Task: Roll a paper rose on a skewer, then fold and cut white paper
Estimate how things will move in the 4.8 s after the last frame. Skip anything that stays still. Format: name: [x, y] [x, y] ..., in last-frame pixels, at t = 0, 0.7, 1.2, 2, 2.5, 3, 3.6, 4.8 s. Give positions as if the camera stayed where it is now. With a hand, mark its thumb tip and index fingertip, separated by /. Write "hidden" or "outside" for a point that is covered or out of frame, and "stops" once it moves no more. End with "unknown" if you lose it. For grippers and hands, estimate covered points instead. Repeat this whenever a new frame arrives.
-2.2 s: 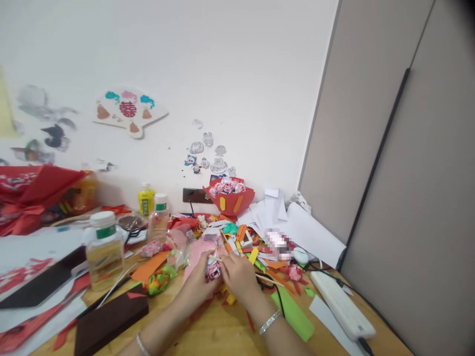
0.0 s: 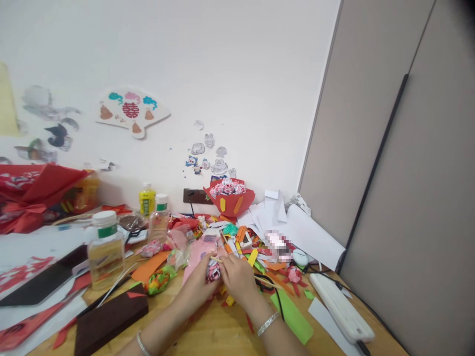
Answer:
wooden skewer: [257, 279] [257, 282] [256, 281] [257, 280] [257, 276] [273, 250] [254, 279] [256, 277]
right hand: [222, 265]/[220, 261] [221, 265]/[220, 263] [222, 265]/[220, 260] [222, 265]/[221, 262] [223, 262]/[223, 258] [268, 248]/[273, 254] [218, 267]/[214, 260] [222, 264]/[218, 253]

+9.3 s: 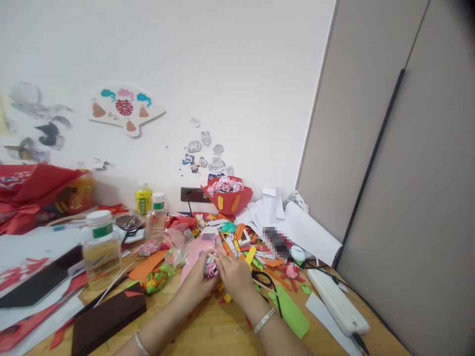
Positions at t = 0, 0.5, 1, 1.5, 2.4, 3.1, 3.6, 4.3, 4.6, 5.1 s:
wooden skewer: [253, 279] [253, 278] [254, 280] [254, 281] [281, 274] [255, 277] stops
right hand: [218, 261]/[217, 254] [218, 260]/[220, 259] [220, 260]/[220, 263] [218, 263]/[219, 262] [257, 243]/[256, 246] [224, 258]/[220, 257] [224, 258]/[221, 257] [223, 259]/[219, 252] [224, 257]/[220, 258] [224, 257]/[221, 254]

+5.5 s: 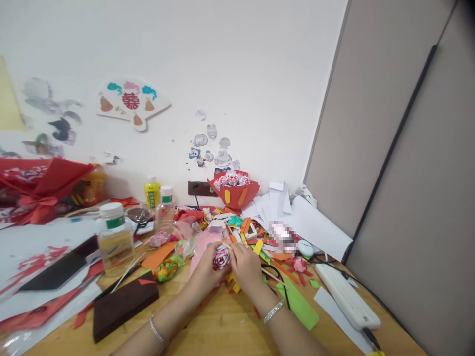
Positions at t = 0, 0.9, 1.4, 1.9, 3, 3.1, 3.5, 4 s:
right hand: [231, 250]/[227, 242] [232, 248]/[231, 251] [231, 248]/[229, 246] [232, 248]/[229, 249] [232, 249]/[230, 253] [232, 248]/[229, 252] [233, 250]/[229, 251] [233, 249]/[229, 245]

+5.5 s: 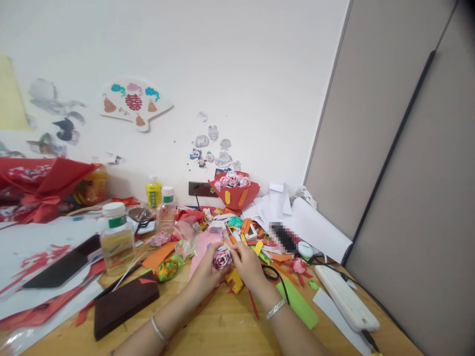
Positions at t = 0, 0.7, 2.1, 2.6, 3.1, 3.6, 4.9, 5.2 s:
red and white paper rose: [222, 257] [222, 254] [220, 253] [216, 251] [214, 249] [213, 246] [204, 254] [211, 244]
wooden skewer: hidden hidden hidden hidden hidden [266, 227] [243, 244] hidden
left hand: [228, 263]/[226, 243] [227, 262]/[227, 241] [224, 262]/[224, 241] [222, 258]/[218, 240] [220, 258]/[217, 239] [218, 250]/[216, 237] [191, 256]/[219, 253] [206, 247]/[224, 240]
right hand: [232, 250]/[229, 250] [233, 248]/[231, 246] [232, 251]/[226, 245] [256, 224]/[254, 225] [255, 223]/[254, 224] [249, 205]/[248, 208] [233, 229]/[231, 234] [249, 228]/[248, 228]

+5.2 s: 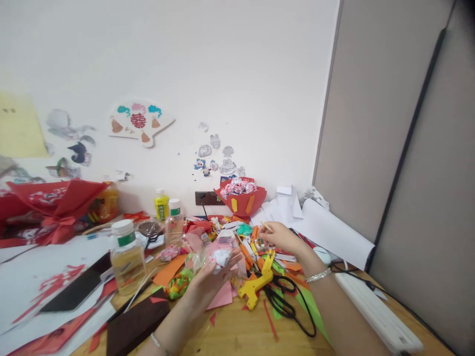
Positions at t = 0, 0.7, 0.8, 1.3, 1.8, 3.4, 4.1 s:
red and white paper rose: [220, 257] [223, 258] [223, 260] [221, 259] [221, 260] [231, 269] [231, 271]
wooden skewer: hidden hidden hidden [237, 247] [231, 252] hidden [277, 283]
left hand: [216, 261]/[234, 252] [233, 265]/[223, 247] [235, 267]/[225, 247] [233, 267]/[223, 245] [231, 266]/[219, 248] [237, 277]/[233, 259] [240, 278]/[234, 259]
right hand: [259, 237]/[258, 237] [257, 229]/[259, 232] [248, 238]/[252, 241] [236, 247]/[235, 254] [233, 251]/[231, 252] unknown

